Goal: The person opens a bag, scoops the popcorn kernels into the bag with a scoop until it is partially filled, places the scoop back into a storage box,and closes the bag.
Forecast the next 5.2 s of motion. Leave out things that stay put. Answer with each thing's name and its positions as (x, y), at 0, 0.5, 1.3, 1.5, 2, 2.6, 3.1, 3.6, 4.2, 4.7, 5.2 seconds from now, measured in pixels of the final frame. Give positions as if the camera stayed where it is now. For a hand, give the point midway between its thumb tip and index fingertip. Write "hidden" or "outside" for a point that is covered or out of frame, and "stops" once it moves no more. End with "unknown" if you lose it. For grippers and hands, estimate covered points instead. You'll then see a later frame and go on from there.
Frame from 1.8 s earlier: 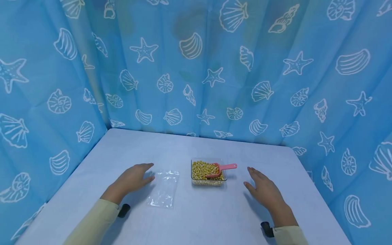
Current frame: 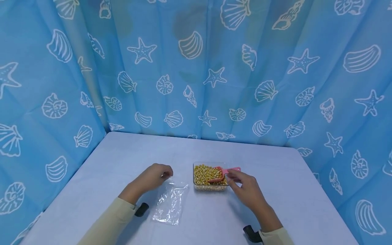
clear plastic zip bag: (171, 202) (173, 205) (186, 196) (190, 194) (196, 186) (194, 182) (192, 175) stops
left hand: (175, 175) (183, 176) (196, 174) (198, 171) (203, 174) (201, 176) (201, 178) (199, 183) (199, 185) stops
right hand: (228, 173) (211, 177) (202, 182) (203, 183) (205, 179) (203, 181) (203, 182) (200, 180) (200, 186) stops

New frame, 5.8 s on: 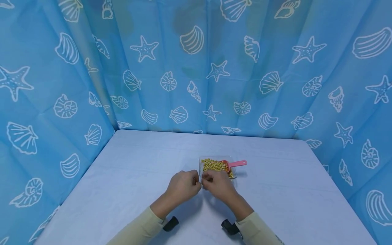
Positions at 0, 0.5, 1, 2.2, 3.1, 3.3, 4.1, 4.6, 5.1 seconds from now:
clear plastic zip bag: (197, 173) (197, 174) (199, 177) (198, 180) (195, 184) (194, 182) (195, 181) (197, 181) (197, 178)
left hand: (200, 181) (201, 176) (202, 177) (200, 174) (195, 175) (204, 176) (197, 176) (206, 175) (208, 172)
right hand: (204, 177) (204, 178) (205, 176) (204, 173) (206, 177) (204, 175) (206, 169) stops

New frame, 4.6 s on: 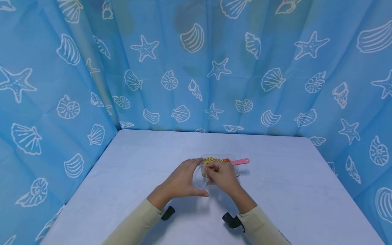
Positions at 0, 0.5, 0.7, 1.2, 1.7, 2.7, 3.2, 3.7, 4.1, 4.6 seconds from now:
clear plastic zip bag: (199, 180) (199, 177) (201, 178) (198, 176) (195, 175) stops
pink plastic scoop: (232, 163) (232, 163) (232, 163) (232, 163) (232, 163) (232, 163) (230, 167) (236, 158) (239, 155) (235, 159)
left hand: (208, 173) (210, 171) (211, 171) (207, 168) (204, 167) (200, 164) (200, 164) stops
right hand: (208, 168) (209, 167) (210, 167) (202, 168) (200, 174) (239, 150) (245, 158) (245, 145) (250, 143) (249, 149)

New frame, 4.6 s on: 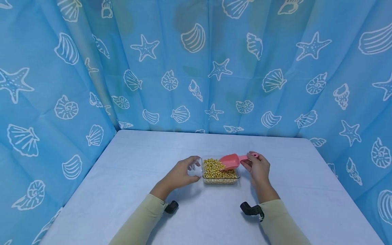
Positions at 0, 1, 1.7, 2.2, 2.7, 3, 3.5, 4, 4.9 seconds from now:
pink plastic scoop: (236, 160) (224, 158) (217, 158) (217, 158) (217, 157) (222, 154) (238, 161) (235, 164) (229, 165)
right hand: (250, 151) (237, 146) (230, 144) (229, 144) (228, 143) (235, 141) (251, 148) (249, 152) (242, 155)

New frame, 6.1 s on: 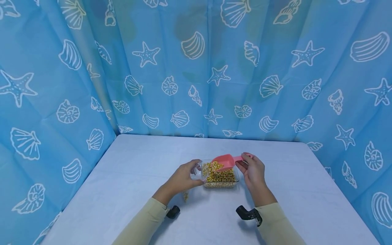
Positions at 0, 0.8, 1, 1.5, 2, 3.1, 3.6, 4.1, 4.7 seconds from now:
pink plastic scoop: (230, 161) (222, 161) (221, 161) (220, 160) (219, 159) (218, 157) (216, 157) (231, 155) (238, 166)
right hand: (244, 151) (236, 148) (235, 148) (234, 148) (233, 147) (231, 143) (229, 142) (245, 143) (249, 152)

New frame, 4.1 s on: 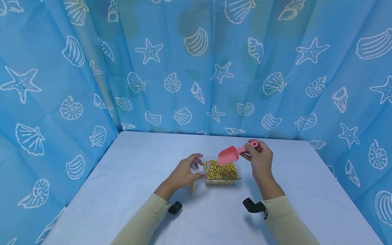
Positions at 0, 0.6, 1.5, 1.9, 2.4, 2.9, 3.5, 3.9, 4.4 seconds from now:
pink plastic scoop: (234, 153) (241, 164) (231, 167) (227, 167) (228, 165) (231, 162) (231, 157) (228, 155) (224, 152)
right hand: (247, 141) (252, 150) (244, 156) (238, 156) (241, 155) (245, 155) (247, 146) (244, 141) (240, 138)

